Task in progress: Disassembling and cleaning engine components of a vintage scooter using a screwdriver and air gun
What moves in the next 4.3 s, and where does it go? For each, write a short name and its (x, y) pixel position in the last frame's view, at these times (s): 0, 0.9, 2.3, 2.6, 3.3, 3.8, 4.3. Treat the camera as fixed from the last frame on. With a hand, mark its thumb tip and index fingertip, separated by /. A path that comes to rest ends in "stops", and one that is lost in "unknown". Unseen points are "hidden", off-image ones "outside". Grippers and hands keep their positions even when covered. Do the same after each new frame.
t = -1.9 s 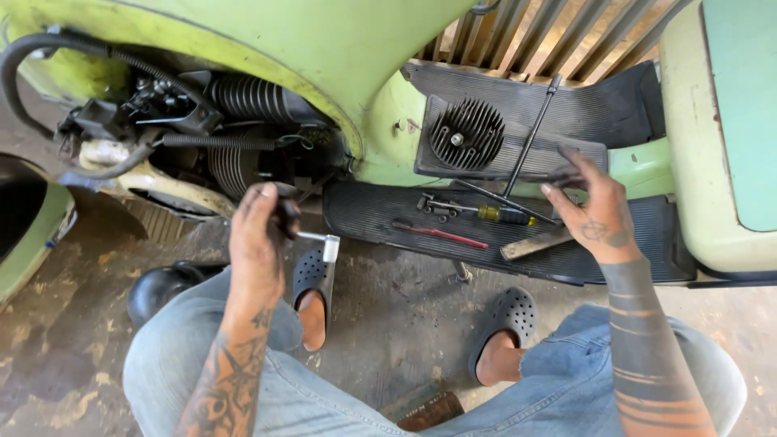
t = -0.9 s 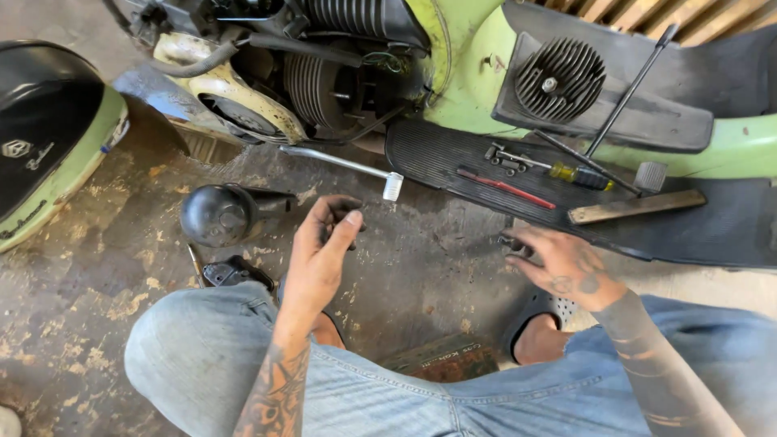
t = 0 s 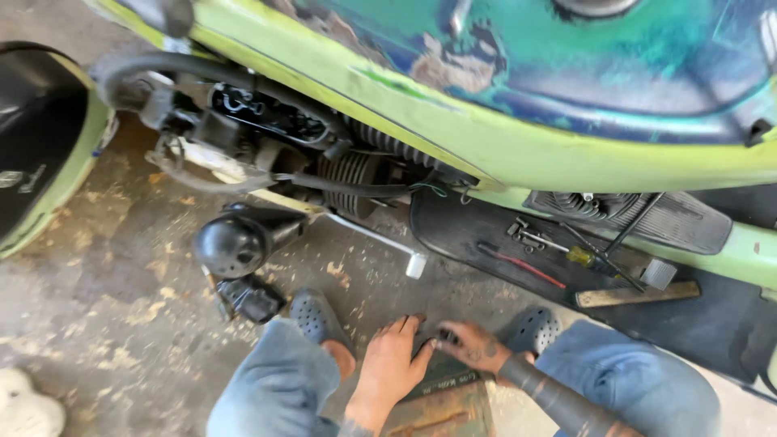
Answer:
left hand: (428, 344)/(417, 320) (454, 407)/(436, 376) outside outside outside outside outside
right hand: (440, 345)/(437, 332) (585, 436)/(584, 419) outside outside outside outside outside

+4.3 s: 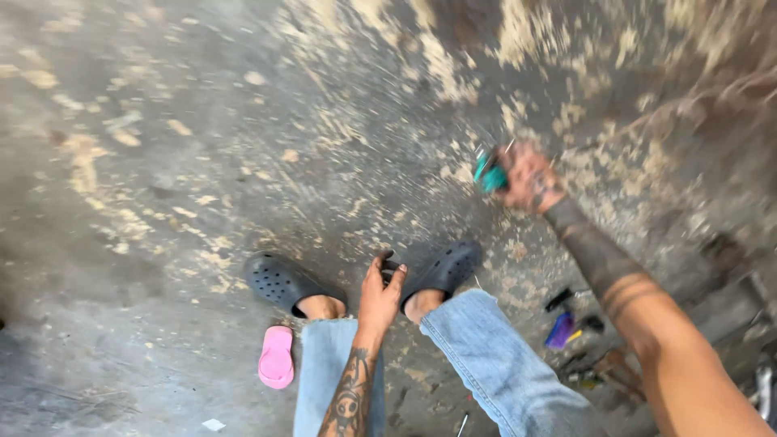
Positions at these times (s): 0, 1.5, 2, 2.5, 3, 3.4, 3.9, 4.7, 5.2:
teal air blow gun: (492, 171) outside outside outside outside outside outside outside outside
left hand: (402, 269)/(392, 253) outside outside outside outside outside outside outside outside
right hand: (502, 191)/(504, 145) outside outside outside outside outside outside outside outside

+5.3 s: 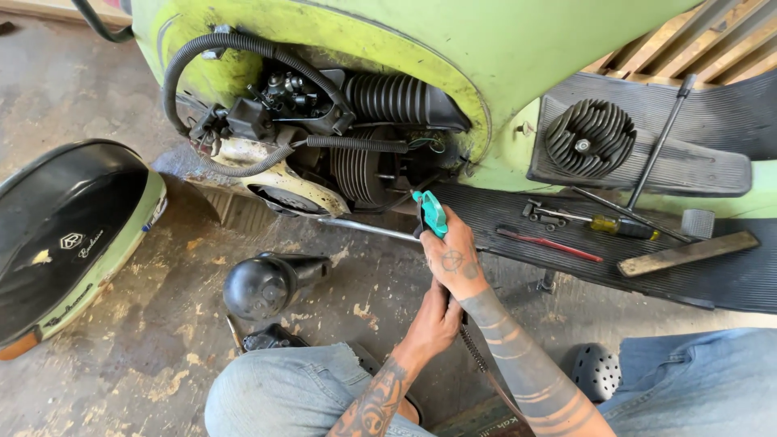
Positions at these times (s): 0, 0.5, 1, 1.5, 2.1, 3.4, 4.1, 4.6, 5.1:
teal air blow gun: (432, 214) (440, 199) (428, 208) (446, 185) (447, 193) (434, 192) (375, 192) (373, 182) (378, 193)
left hand: (460, 291)/(459, 265) (466, 271)/(465, 258) (461, 290)/(461, 267) (369, 226)/(362, 208) (384, 212)/(371, 185) (375, 217)/(367, 185) (314, 223)/(315, 203) stops
right hand: (426, 236)/(424, 224) (431, 223)/(431, 207) (423, 231)/(421, 218) (435, 209)/(431, 202) (444, 215)/(444, 209) (431, 214)/(427, 206) (374, 214)/(370, 199) (371, 207)/(365, 192) (381, 215)/(382, 196)

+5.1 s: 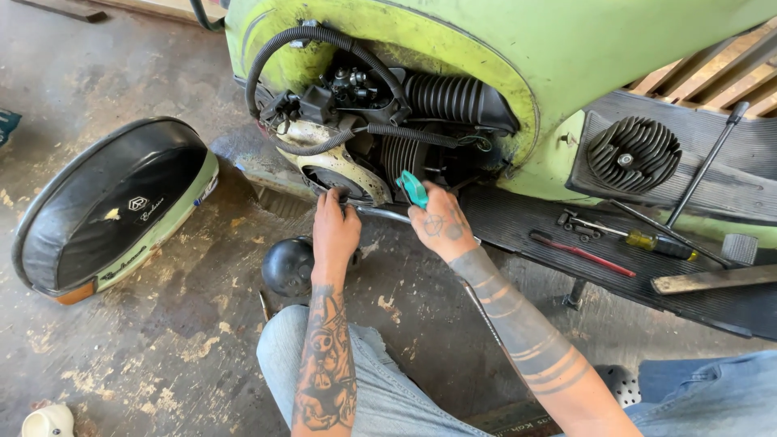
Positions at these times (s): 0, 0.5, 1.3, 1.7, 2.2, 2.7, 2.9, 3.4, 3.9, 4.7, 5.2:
teal air blow gun: (413, 189) (416, 217) (418, 220) (395, 184) (395, 167) (395, 176) (400, 177) (402, 173) (403, 199) (418, 226) (706, 291)
left hand: (350, 213)/(349, 198) (352, 214)/(351, 199) (356, 212)/(355, 198) (355, 212)/(354, 197) (349, 211)/(347, 197) (341, 214)/(334, 201) (342, 215)/(335, 201) (342, 218)/(333, 203) (343, 217)/(334, 203) (359, 215)/(350, 204) (537, 252)/(531, 221)
right hand: (414, 210)/(416, 193) (413, 232)/(418, 211) (415, 235)/(422, 215) (396, 202)/(400, 181) (391, 190)/(387, 177) (395, 197)/(391, 185) (399, 198)/(393, 185) (399, 195)/(391, 186) (403, 218)/(405, 199) (417, 245)/(420, 226) (694, 310)/(697, 295)

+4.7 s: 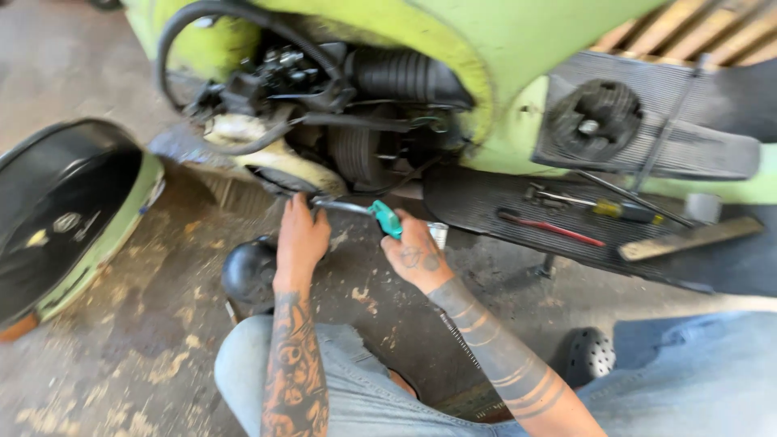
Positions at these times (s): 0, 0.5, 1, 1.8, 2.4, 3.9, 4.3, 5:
finned metal cylinder head: (596, 120) (596, 120) (586, 133) (576, 142) (641, 229) (490, 272) (480, 270) (471, 267)
teal air blow gun: (386, 220) (682, 259) (703, 302) (705, 312) (700, 315) (540, 289) (538, 301) (528, 308)
left hand: (323, 214)/(311, 202) (512, 236)/(504, 202) (616, 136)/(573, 96) (581, 157)/(606, 98) (615, 267)/(652, 178) (498, 302)/(480, 248) (494, 280)/(449, 248) (483, 262)/(433, 261)
right hand: (387, 241)/(389, 219) (672, 280)/(673, 263) (693, 335)/(685, 319) (708, 340)/(685, 310) (686, 352)/(679, 342) (540, 312)/(536, 286) (543, 322)/(542, 296) (531, 330)/(527, 305)

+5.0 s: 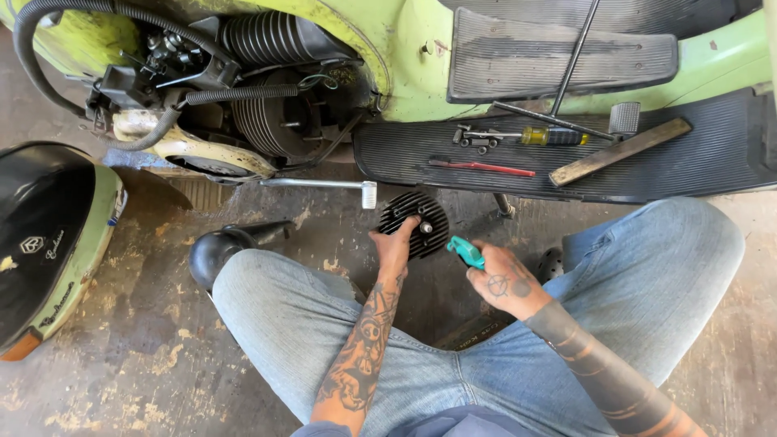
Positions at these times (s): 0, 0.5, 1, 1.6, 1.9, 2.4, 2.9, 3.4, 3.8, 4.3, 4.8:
finned metal cylinder head: (414, 223) (413, 223) (412, 229) (412, 228) (408, 229) (431, 240) (435, 240) (443, 247) (446, 250) (443, 244) (445, 251)
teal air blow gun: (466, 252) (460, 257) (468, 251) (459, 257) (523, 250) (518, 260) (523, 252) (502, 257) (496, 260) (523, 265) (515, 261)
left hand: (421, 217)/(382, 226) (421, 218)/(377, 231) (418, 221)/(381, 242) (416, 222)/(380, 247) (401, 218)/(407, 229) (408, 233)/(442, 231) (405, 231)/(445, 234) stops
right hand: (469, 273)/(467, 250) (468, 273)/(467, 251) (470, 272)/(470, 249) (461, 276)/(460, 253) (518, 273)/(507, 264) (509, 289)/(507, 279) (504, 278)/(502, 276) (494, 280)/(489, 274) (493, 288)/(485, 277) (516, 298)/(509, 278) (509, 287)/(509, 273)

